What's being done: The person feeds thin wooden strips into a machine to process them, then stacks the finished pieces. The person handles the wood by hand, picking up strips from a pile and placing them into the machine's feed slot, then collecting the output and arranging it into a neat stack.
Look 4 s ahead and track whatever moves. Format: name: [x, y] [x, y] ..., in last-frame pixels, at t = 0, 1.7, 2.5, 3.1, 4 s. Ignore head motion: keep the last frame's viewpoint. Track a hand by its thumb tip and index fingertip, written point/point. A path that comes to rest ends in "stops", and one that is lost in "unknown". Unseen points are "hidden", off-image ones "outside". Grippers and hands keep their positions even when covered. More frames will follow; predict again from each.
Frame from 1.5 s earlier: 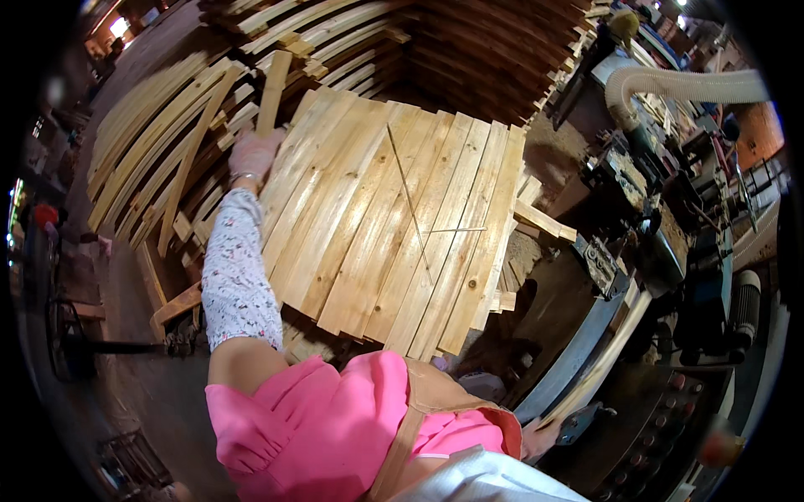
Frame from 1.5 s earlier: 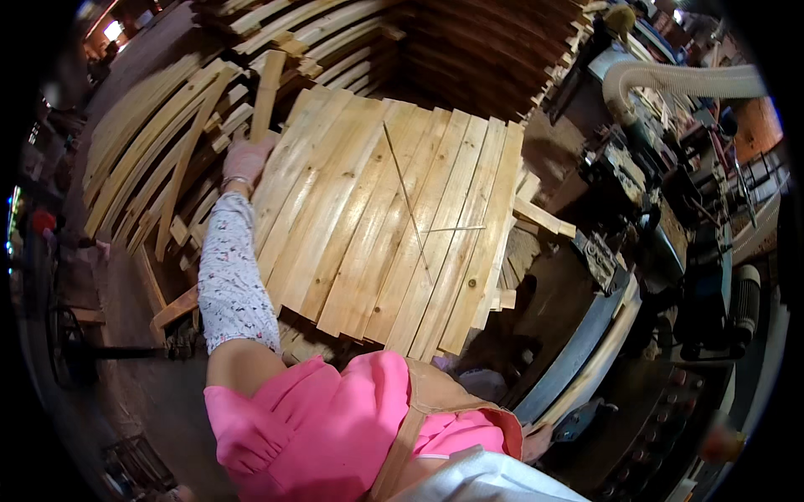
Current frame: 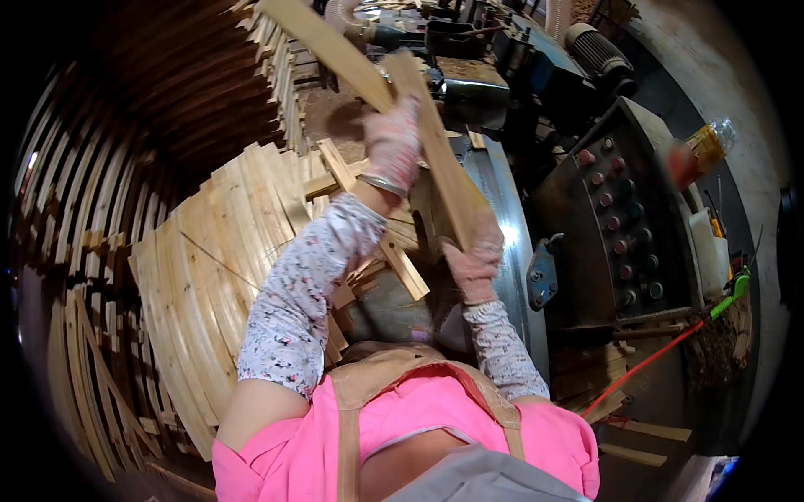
wooden strip: [333, 53] [483, 173] hidden hidden hidden
wooden strip: [436, 151] [515, 132] [469, 168] [471, 147] hidden
wooden strip: [111, 374] [111, 374] [67, 351] [349, 156] [490, 158]
left hand: [417, 89]/[410, 108] [185, 235]/[167, 223] [101, 347]/[91, 353] [330, 161]/[328, 141] [317, 181]/[292, 160]
right hand: [448, 241]/[483, 210] [505, 194]/[525, 181] [502, 214]/[500, 210] [375, 206]/[362, 197] [395, 199]/[389, 193]

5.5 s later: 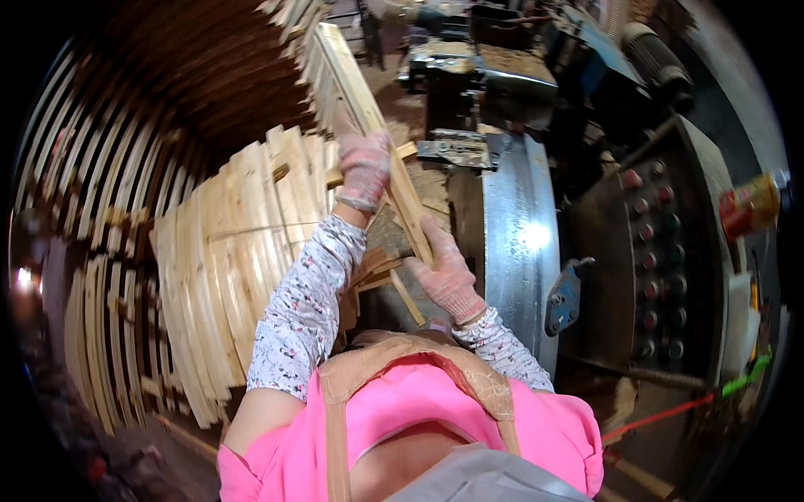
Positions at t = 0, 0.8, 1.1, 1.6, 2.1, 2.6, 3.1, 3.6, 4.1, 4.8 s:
wooden strips: [374, 138] [527, 131] [518, 215] [525, 185] [525, 161] hidden hidden hidden hidden hidden
wooden strips: hidden hidden [289, 222] [286, 239] [383, 130] [538, 201] [524, 188] [524, 204] [519, 173] hidden
wooden strips: hidden hidden hidden hidden hidden hidden [259, 254] [257, 248] [321, 176] [538, 194]
left hand: [378, 133]/[350, 103] [293, 240]/[276, 204] [288, 237]/[278, 205] [291, 226]/[277, 187] [380, 134]/[352, 103] [330, 198]/[315, 164] [266, 231]/[242, 201] [260, 226]/[247, 194] [306, 127]/[287, 101] [368, 182]/[357, 157]
right hand: [415, 265]/[430, 222] [519, 216]/[535, 202] [510, 295]/[526, 280] [515, 243]/[522, 230] [420, 258]/[434, 220] [520, 292]/[539, 279] [515, 270]/[532, 255] [515, 282]/[528, 269] [435, 228]/[441, 198] [520, 280]/[539, 265]

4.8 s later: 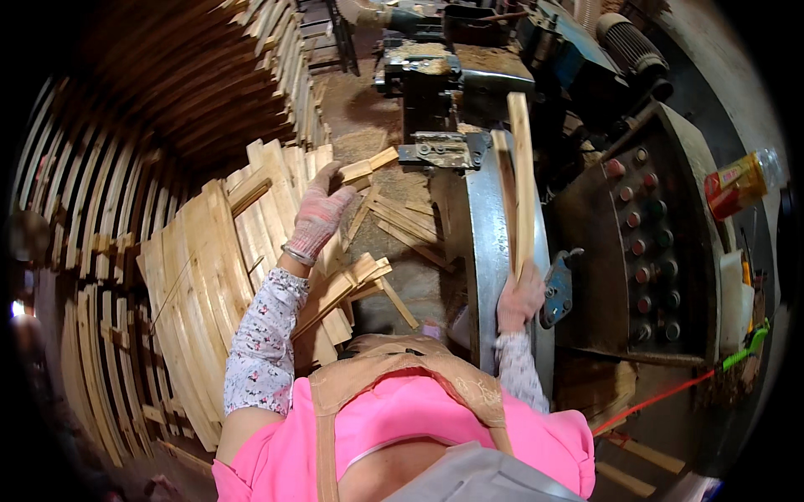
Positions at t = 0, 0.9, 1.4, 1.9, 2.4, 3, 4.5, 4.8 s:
wooden strips: [523, 188] [507, 191] [508, 163] hidden hidden hidden hidden hidden
wooden strips: hidden [248, 282] [397, 159] [519, 211] [512, 160] [510, 182] hidden hidden
wooden strips: hidden hidden hidden hidden [217, 281] [226, 280] [511, 177] [513, 234]
left hand: [353, 189]/[339, 165] [254, 258]/[234, 226] [398, 130]/[369, 107] [415, 187]/[402, 158] [268, 227]/[246, 193] [231, 272]/[216, 245] [225, 257]/[198, 228] [216, 281]/[194, 257]
right hand: [511, 275]/[529, 259] [508, 266]/[519, 251] [423, 247]/[426, 217] [509, 297]/[529, 279] [504, 243]/[519, 226] [507, 244]/[514, 230] [504, 263]/[521, 248] [507, 315]/[522, 302]

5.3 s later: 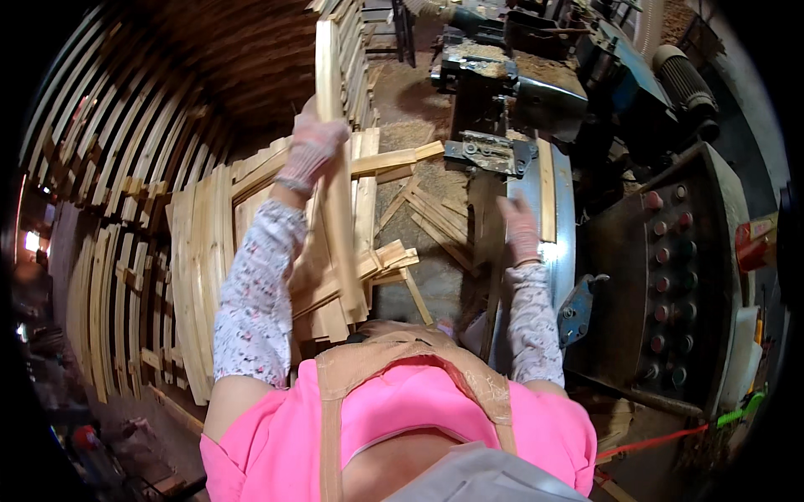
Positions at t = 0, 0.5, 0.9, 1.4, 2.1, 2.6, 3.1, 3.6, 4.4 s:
wooden strips: [335, 169] [532, 255] [556, 153] [537, 240] [540, 176] hidden hidden hidden hidden
wooden strips: hidden hidden [216, 277] [214, 267] [380, 122] [555, 239] [545, 165] [535, 216] [528, 146]
wooden strip: hidden hidden hidden hidden hidden [206, 272] [206, 272] [211, 270] [466, 151]
left hand: [339, 131]/[331, 119] [431, 165]/[423, 145] [391, 178]/[376, 154] [228, 264]/[205, 239] [389, 104]/[384, 102] [488, 421]/[511, 399] [437, 465]/[487, 425] [218, 262]/[201, 242] [462, 150]/[442, 125]
right hand: [496, 214]/[505, 198] [506, 338]/[531, 320] [539, 225]/[560, 211] [523, 326]/[544, 311] [453, 219]/[468, 187] [525, 323]/[547, 312] [532, 240]/[552, 230] [531, 285]/[549, 272] [467, 268]/[491, 240]

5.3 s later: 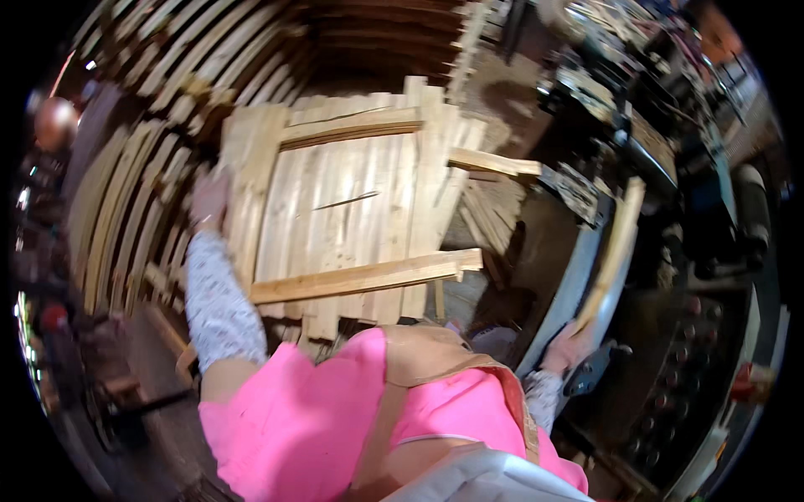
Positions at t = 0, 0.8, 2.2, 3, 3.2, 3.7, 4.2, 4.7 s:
wooden strip: [613, 255] [610, 220] hidden hidden hidden hidden hidden hidden
brush with reddish-brown handle: [674, 105] [674, 105] [702, 186] [637, 281] [684, 222] [672, 97] [681, 110] [681, 110]
wooden strips: hidden [256, 175] [260, 169] [251, 175] [257, 173] [255, 149] [398, 96] [599, 289]
left hand: [225, 168]/[210, 165] [250, 198]/[226, 195] [256, 188]/[228, 193] [246, 193]/[219, 188] [252, 191]/[227, 192] [243, 187]/[228, 182] [452, 165]/[475, 157] [394, 179]/[395, 135]
right hand: [573, 322]/[594, 317] [617, 205]/[629, 199] [714, 200]/[712, 194] [647, 277]/[647, 278] [695, 236]/[696, 231] [674, 96]/[671, 106] [499, 221]/[504, 179] [545, 359]/[567, 358]

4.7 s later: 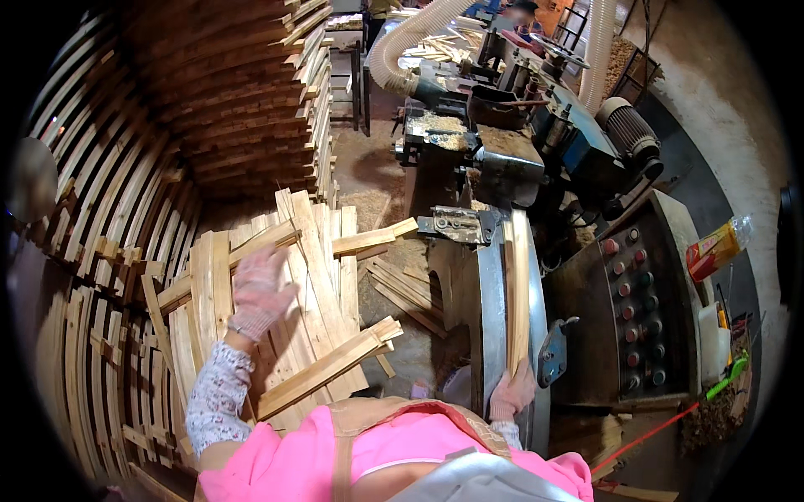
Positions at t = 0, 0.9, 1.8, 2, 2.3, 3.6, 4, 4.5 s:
wooden strips: [519, 291] [544, 250] [513, 261] [508, 244] [513, 238] hidden hidden hidden
wooden strips: [224, 295] [221, 323] [204, 296] [196, 249] [356, 157] [515, 308] [513, 266] [512, 244]
wooden strip: [201, 307] [201, 307] [201, 307] [201, 307] [201, 307] [201, 307] [219, 319] [397, 250]
left hand: [294, 286]/[282, 248] [233, 338]/[209, 313] [206, 334]/[190, 312] [198, 253]/[180, 232] [372, 165]/[359, 153] [235, 315]/[203, 287] [219, 334]/[193, 309] [408, 235]/[399, 210]
right hand: [506, 373]/[526, 361] [513, 317]/[522, 314] [510, 320]/[518, 310] [503, 286]/[509, 276] [413, 290]/[429, 250] [506, 417]/[517, 407] [508, 334]/[513, 327] [427, 298]/[435, 266]

